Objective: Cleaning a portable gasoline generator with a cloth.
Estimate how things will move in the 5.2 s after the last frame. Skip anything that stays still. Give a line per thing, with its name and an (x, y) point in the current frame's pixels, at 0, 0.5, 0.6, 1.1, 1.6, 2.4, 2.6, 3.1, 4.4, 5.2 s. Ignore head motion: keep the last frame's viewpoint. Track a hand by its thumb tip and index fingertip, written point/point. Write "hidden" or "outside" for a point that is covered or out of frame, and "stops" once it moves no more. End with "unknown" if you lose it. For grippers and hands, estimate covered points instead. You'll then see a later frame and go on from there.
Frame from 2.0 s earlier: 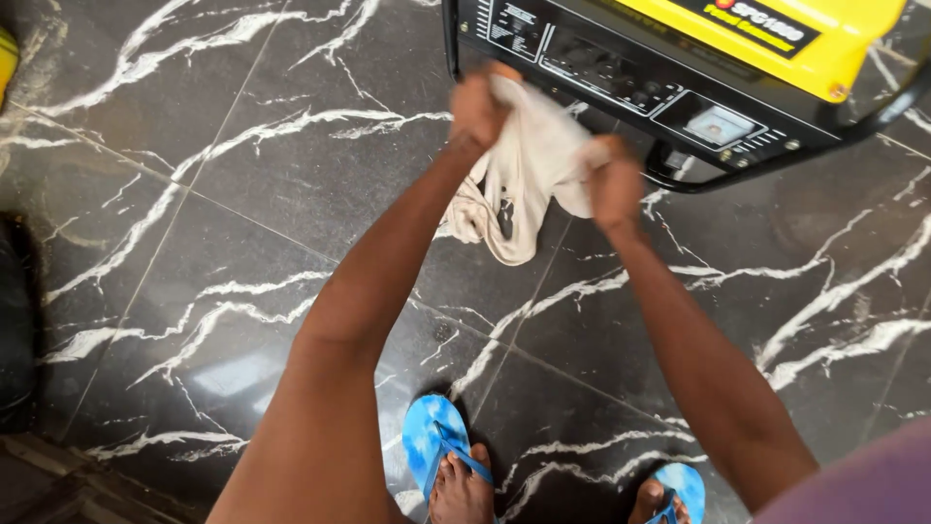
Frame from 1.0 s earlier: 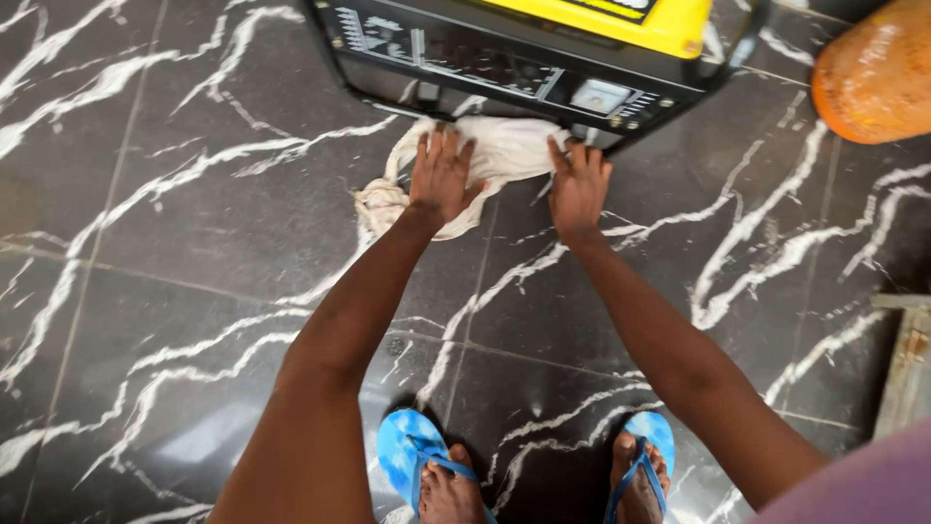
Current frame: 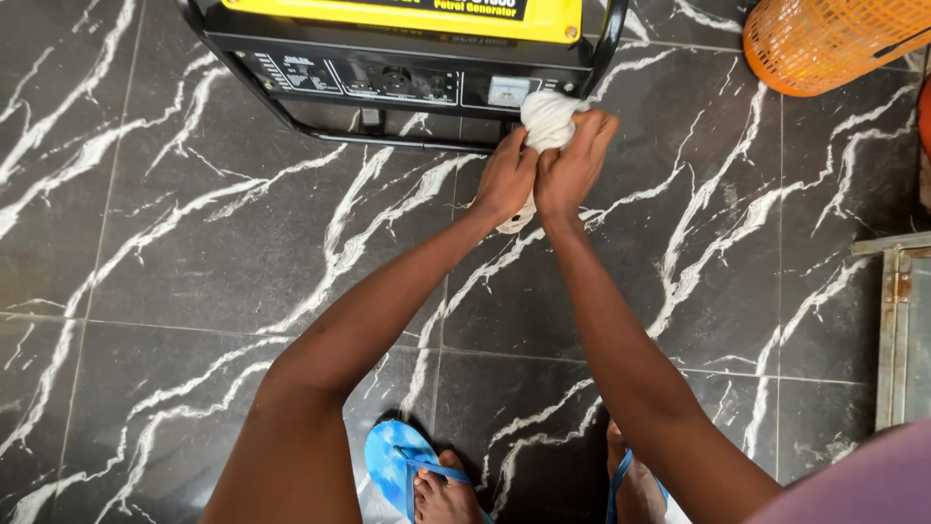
off-white cleaning cloth: (544, 131) (564, 145) (559, 156) (605, 22) outside (476, 78) (544, 42) outside outside outside
left hand: (530, 144)/(531, 134) (555, 151)/(547, 133) (552, 157)/(542, 140) (575, 60)/(576, 37) outside outside/(373, 2) outside outside outside outside
right hand: (565, 149)/(580, 115) (589, 135)/(602, 110) (586, 148)/(597, 122) (609, 37)/outside outside outside outside outside outside outside

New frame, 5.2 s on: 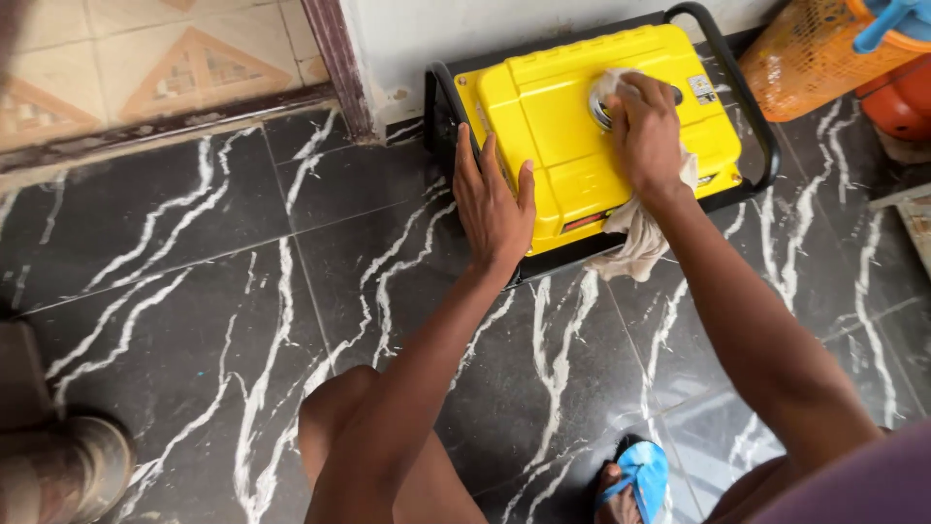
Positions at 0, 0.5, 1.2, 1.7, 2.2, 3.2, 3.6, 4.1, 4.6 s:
off-white cleaning cloth: (637, 233) (641, 231) (635, 250) (639, 247) (647, 236) (652, 209) (658, 214) (570, 265) (536, 193)
left hand: (527, 164)/(488, 132) (531, 167)/(486, 135) (532, 166)/(486, 132) (532, 165)/(486, 130) (536, 164)/(493, 125) (537, 167)/(493, 133) (502, 167)/(471, 136) (444, 167)/(450, 170) (481, 172)/(459, 166)
right hand: (622, 99)/(620, 88) (602, 114)/(597, 100) (626, 138)/(633, 128) (610, 125)/(614, 117) (654, 116)/(662, 111) (635, 73)/(643, 70) (570, 117)/(574, 112) (506, 127)/(518, 130) (454, 82)/(467, 80)

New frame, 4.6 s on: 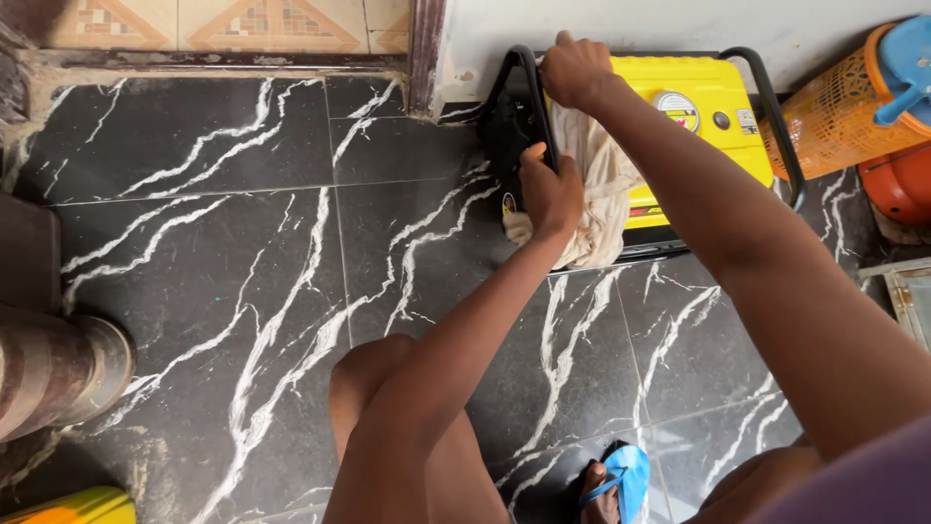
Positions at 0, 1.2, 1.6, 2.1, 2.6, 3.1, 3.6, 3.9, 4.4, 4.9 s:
off-white cleaning cloth: (594, 189) (650, 296) (666, 229) (597, 246) (601, 222) (603, 219) (552, 268) (500, 195) (520, 141) (491, 159)
left hand: (566, 150)/(541, 144) (534, 119)/(527, 121) (604, 160)/(592, 150) (552, 150)/(537, 150) (547, 130)/(544, 148) (424, 99)/(450, 117) (577, 186)/(587, 211) (505, 144)/(480, 140) (530, 101)/(502, 100) (533, 106)/(507, 95)
right hand: (543, 73)/(553, 75) (700, 249)/(682, 242) (724, 150)/(706, 151) (575, 194)/(572, 175) (557, 156)/(561, 141) (571, 125)/(557, 111) (607, 188)/(592, 167) (574, 159)/(575, 137) (555, 170)/(574, 138) (555, 169)/(573, 135)

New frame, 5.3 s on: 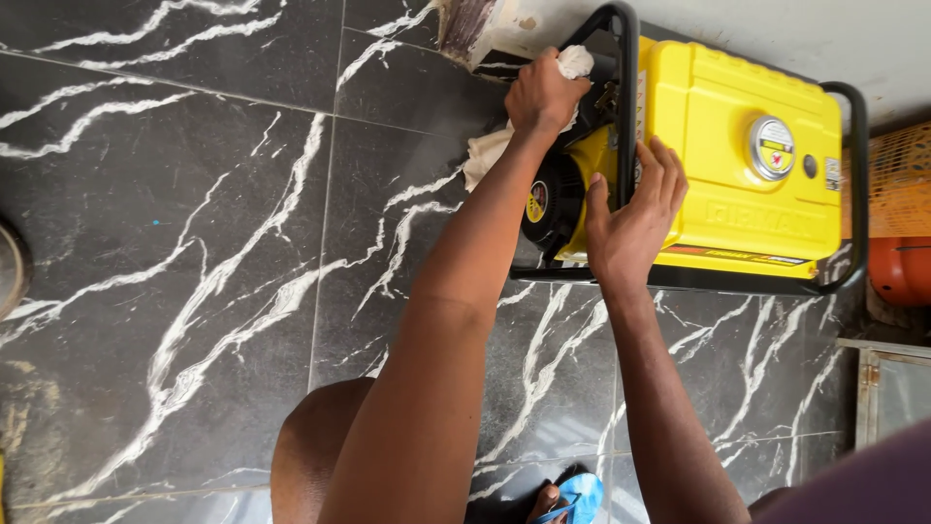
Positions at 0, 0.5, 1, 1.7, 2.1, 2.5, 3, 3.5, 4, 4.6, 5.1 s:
off-white cleaning cloth: (509, 134) (508, 145) (550, 125) (532, 130) (542, 137) (542, 130) (494, 154) (500, 160) (500, 162) stops
left hand: (585, 83)/(558, 54) (535, 112)/(511, 89) (568, 75)/(554, 98) (561, 78)/(559, 73) (565, 88)/(558, 84) (556, 82)/(537, 76) (532, 130)/(526, 123) (580, 170)/(582, 161) (579, 171)/(575, 165) (575, 190)/(568, 176) (573, 164)/(570, 164)
right hand: (599, 180)/(639, 144) (604, 179)/(641, 145) (605, 181)/(640, 146) (607, 175)/(639, 142) (607, 175)/(638, 145) (629, 173)/(652, 150) (641, 171)/(645, 150) (634, 170)/(639, 160) (635, 178)/(628, 167) (626, 184)/(614, 177) (626, 186)/(618, 174)

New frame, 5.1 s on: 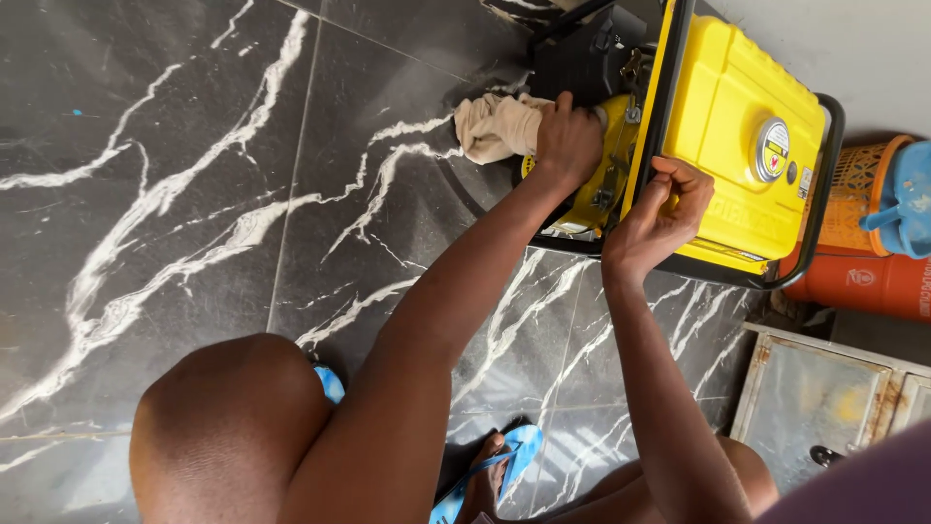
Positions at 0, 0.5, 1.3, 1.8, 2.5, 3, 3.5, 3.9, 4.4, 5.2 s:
off-white cleaning cloth: (502, 127) (502, 142) (501, 153) (493, 147) (518, 139) (494, 291) (489, 239) (483, 226) (496, 220) (502, 212)
left hand: (585, 141)/(581, 140) (576, 162)/(588, 155) (563, 183)/(558, 181) (578, 156)/(575, 162) (532, 111)/(523, 104) (546, 207)/(529, 201) (538, 191)/(539, 172) (534, 174)/(539, 170) (533, 172)/(539, 161) (545, 182)/(551, 176)
right hand: (664, 184)/(658, 170) (670, 185)/(665, 169) (671, 189)/(665, 177) (673, 189)/(667, 178) (682, 186)/(682, 182) (535, 277)/(544, 259) (531, 225)/(560, 210) (555, 179)/(592, 165) (568, 170)/(595, 145) (546, 187)/(599, 170)

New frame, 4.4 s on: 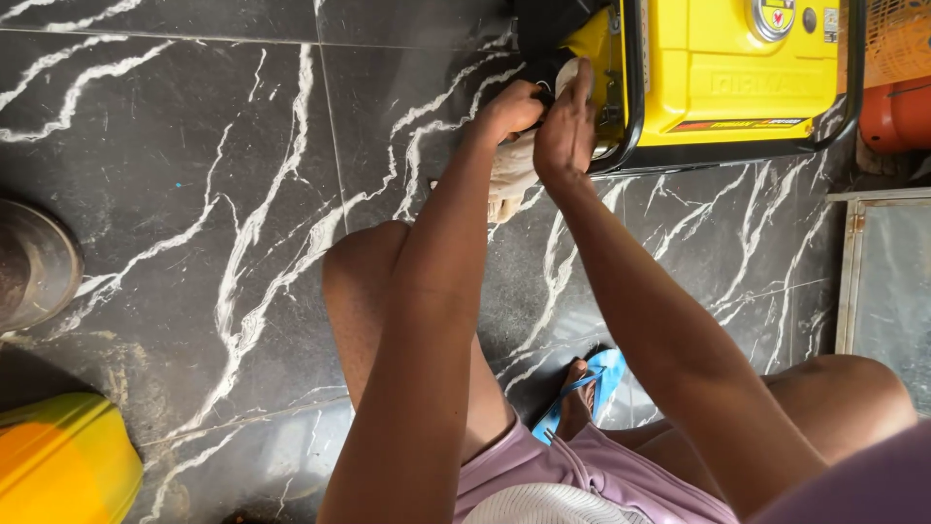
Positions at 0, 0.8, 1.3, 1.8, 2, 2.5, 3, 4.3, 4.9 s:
off-white cleaning cloth: (515, 167) (522, 158) (518, 169) (517, 246) (539, 254) (540, 259) (545, 261) (542, 241) (555, 253)
left hand: (540, 109)/(546, 97) (554, 115)/(560, 107) (566, 112)/(557, 91) (562, 61)/(523, 85) (583, 63)/(522, 83) (588, 70)/(524, 76) (591, 75)/(529, 71) (618, 10)/outside outside
right hand: (568, 96)/(590, 61) (557, 120)/(605, 85) (547, 139)/(583, 111) (545, 246)/(560, 212) (561, 253)/(583, 224) (563, 256)/(582, 228) (570, 253)/(585, 226) (610, 220)/(600, 211) (592, 256)/(580, 259)

